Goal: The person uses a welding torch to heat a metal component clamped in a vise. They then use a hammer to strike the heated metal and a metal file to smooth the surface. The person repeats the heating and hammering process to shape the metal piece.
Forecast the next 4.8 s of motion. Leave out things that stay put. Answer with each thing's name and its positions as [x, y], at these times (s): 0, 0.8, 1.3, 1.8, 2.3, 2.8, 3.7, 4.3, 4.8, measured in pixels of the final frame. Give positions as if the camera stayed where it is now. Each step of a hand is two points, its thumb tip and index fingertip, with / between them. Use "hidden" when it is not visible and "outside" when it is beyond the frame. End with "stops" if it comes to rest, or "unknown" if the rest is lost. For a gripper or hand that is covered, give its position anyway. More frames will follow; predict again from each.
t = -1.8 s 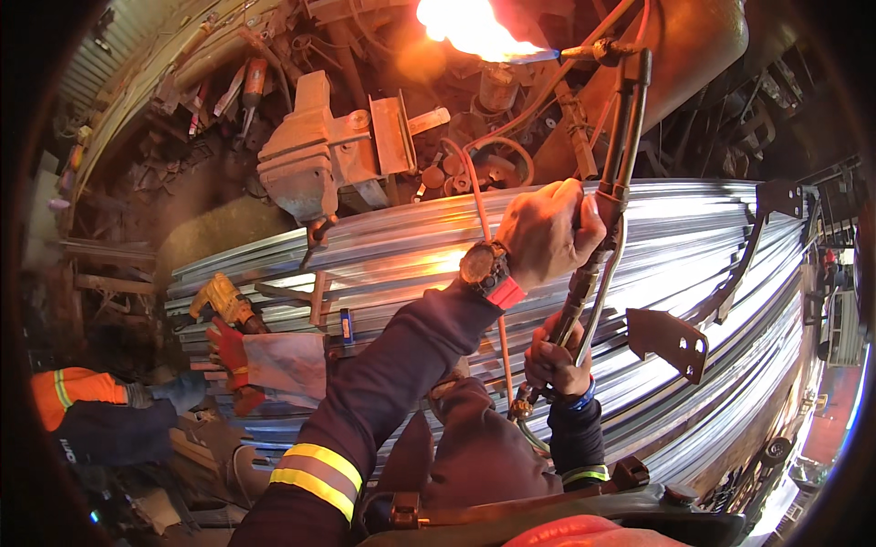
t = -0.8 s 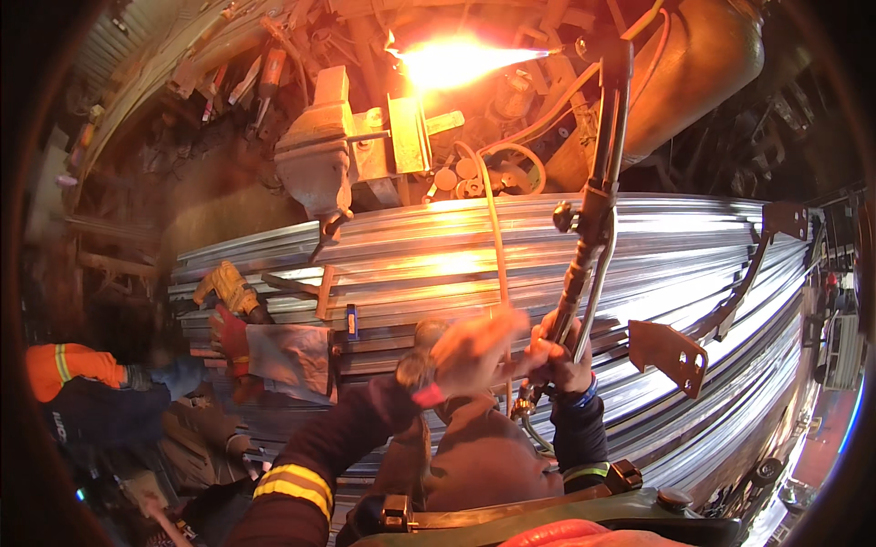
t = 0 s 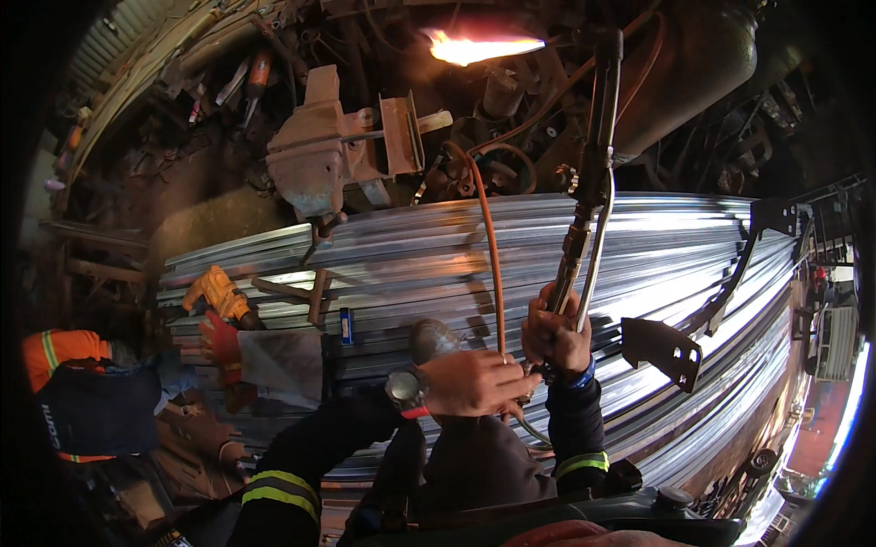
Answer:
gas cutting torch: [589, 205] [566, 239] [537, 230] [471, 231] [458, 236] [450, 236] stops
left hand: [516, 410]/[539, 380] [555, 223]/[524, 240] [519, 221]/[496, 242] [453, 235]/[441, 233] [426, 261]/[418, 235] [415, 260]/[410, 239] stops
right hand: [541, 314]/[544, 298] [529, 357]/[530, 349] [524, 357]/[522, 346] [504, 353]/[500, 341] [500, 352]/[495, 338] [497, 355]/[486, 339] [498, 353]/[473, 307] [492, 349]/[470, 309] [497, 354]/[472, 308]

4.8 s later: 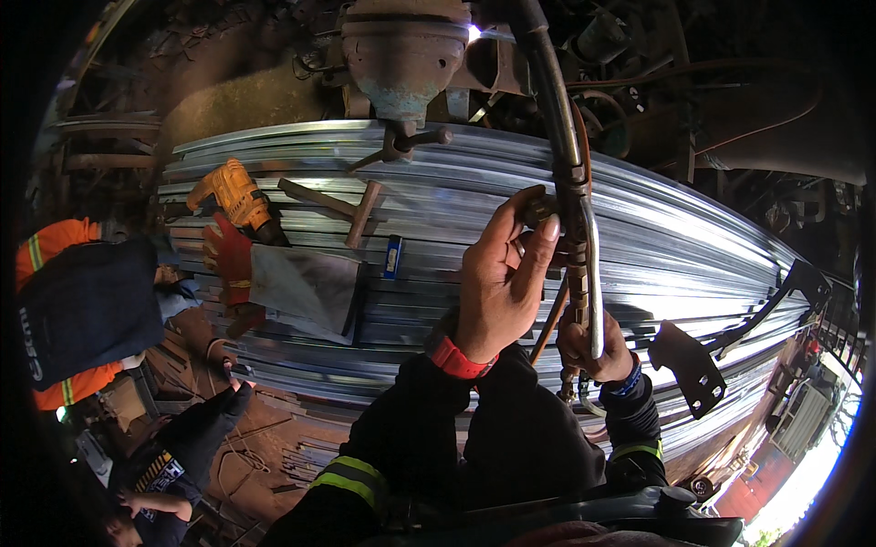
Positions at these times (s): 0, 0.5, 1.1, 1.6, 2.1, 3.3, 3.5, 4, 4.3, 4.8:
gas cutting torch: [574, 202] [570, 203] [570, 198] [571, 197] [588, 190] [582, 196] [581, 197] [580, 193] [580, 198] [576, 204]
left hand: [556, 233]/[548, 193] [551, 231]/[544, 190] [553, 226]/[546, 184] [555, 225]/[545, 187] [566, 215]/[556, 178] [567, 220]/[556, 180] [567, 221]/[556, 182] [565, 219]/[554, 178] [566, 225]/[558, 183] [564, 230]/[554, 188]
right hand: [575, 346]/[561, 285] [572, 341]/[563, 299] [569, 337]/[554, 288] [570, 338]/[555, 297] [584, 336]/[587, 337] [579, 339]/[576, 333] stops

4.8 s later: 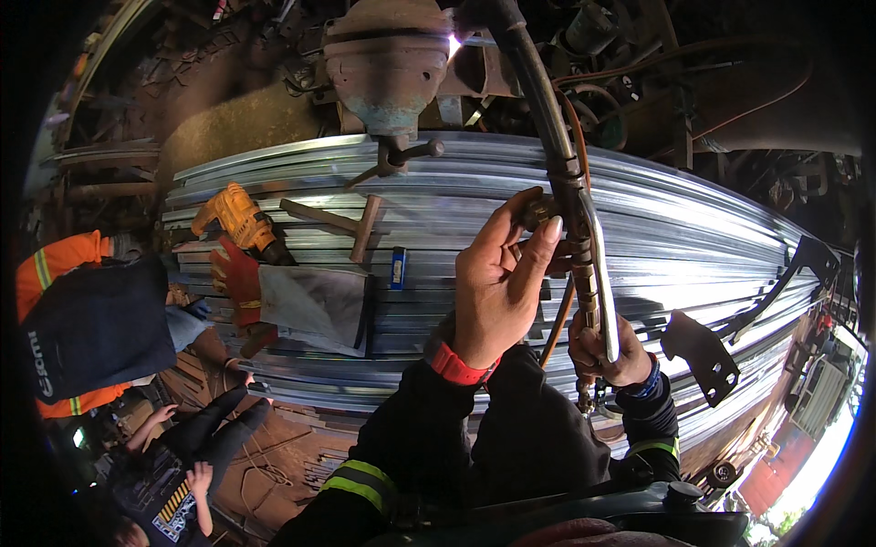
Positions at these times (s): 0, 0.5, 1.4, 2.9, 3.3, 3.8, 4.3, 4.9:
right hand: [584, 338]/[577, 333] [586, 346]/[579, 330] [582, 343]/[574, 324] [583, 340]/[572, 316] [581, 344]/[572, 320] [580, 334]/[570, 325] [580, 339]/[570, 319] [579, 345]/[568, 317]

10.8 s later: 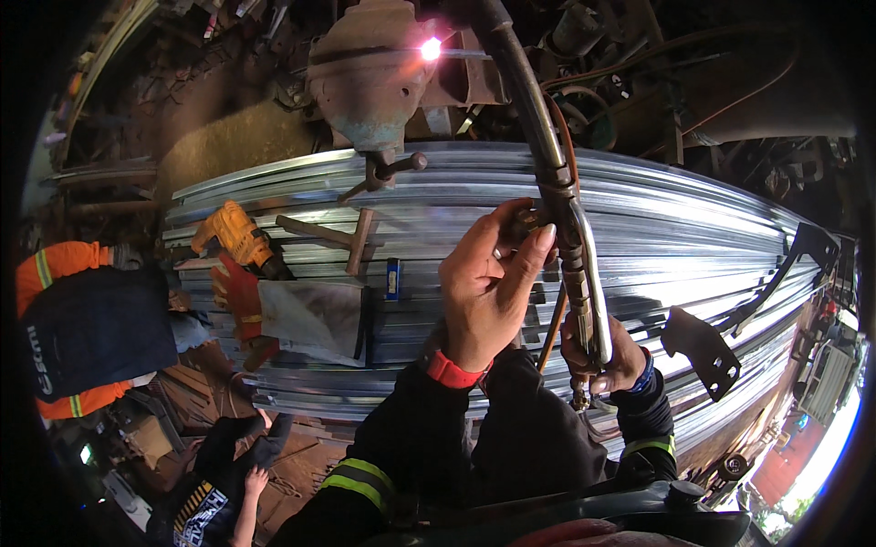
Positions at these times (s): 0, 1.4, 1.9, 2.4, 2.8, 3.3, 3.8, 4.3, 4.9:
gas cutting torch: [564, 215] [678, 373] [656, 304] [634, 285] [665, 259] stops
hammer with square tube handle: [330, 234] [330, 234] [330, 234] [327, 239] [434, 325] [547, 211] [578, 88] [530, 69] [518, 67]
left hand: [547, 239]/[537, 206] [602, 443]/[606, 437] [438, 267]/[415, 253] [359, 253]/[346, 252] [420, 352]/[416, 343] [506, 285]/[473, 251] [339, 171]/[367, 177] [348, 168]/[371, 175] [356, 166]/[372, 170]
right hand: [592, 388]/[568, 337] [673, 386]/[650, 378] [645, 306]/[646, 311] [626, 287]/[638, 294] [494, 374]/[468, 315] [593, 232]/[581, 226] [632, 70]/[626, 88] [592, 48]/[587, 71] [584, 49]/[575, 69]

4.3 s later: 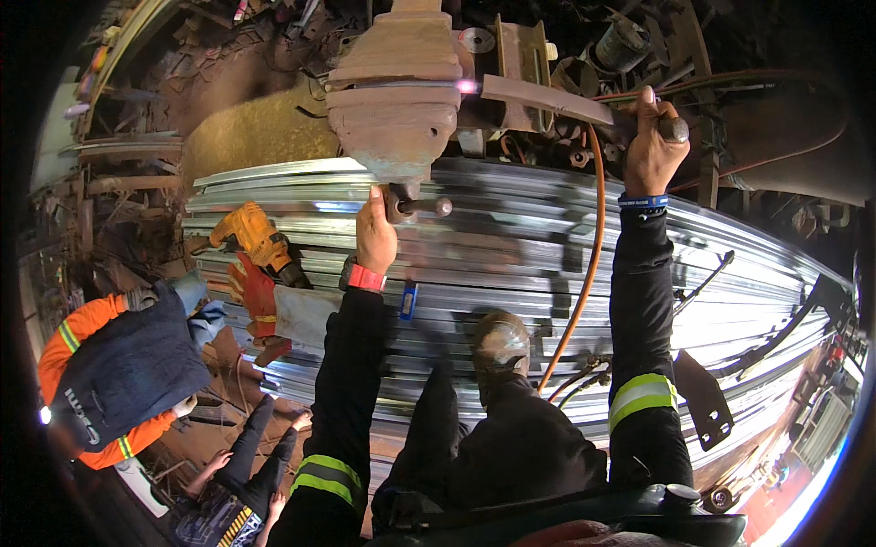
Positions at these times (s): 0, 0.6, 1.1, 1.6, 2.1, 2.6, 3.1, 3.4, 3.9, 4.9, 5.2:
hammer with square tube handle: [575, 108] [560, 105] [563, 104] [562, 106] [571, 112] [566, 100] [566, 120] [560, 137] [544, 181] [440, 218] [439, 231]
thin metal rod: [463, 86] [463, 86] [463, 86] [463, 86] [463, 86] [463, 86] [463, 73] [467, 71] [474, 76] [483, 79] [485, 76]
left hand: [371, 187]/[396, 192] [379, 188]/[397, 188] [378, 186]/[396, 186] [371, 175]/[380, 167] [429, 172]/[397, 148] [428, 156]/[398, 137] [426, 159]/[395, 137] [428, 158]/[397, 136] [431, 165]/[410, 144] [429, 175]/[398, 139] [426, 168]/[400, 145]
right hand: [644, 90]/[635, 114] [636, 91]/[623, 110] [637, 90]/[629, 115] [634, 91]/[622, 109] [634, 91]/[623, 105] [628, 90]/[623, 95] [636, 117]/[630, 118] [634, 141]/[626, 147] [614, 189]/[612, 189] [534, 259]/[543, 259] [524, 265]/[526, 263]

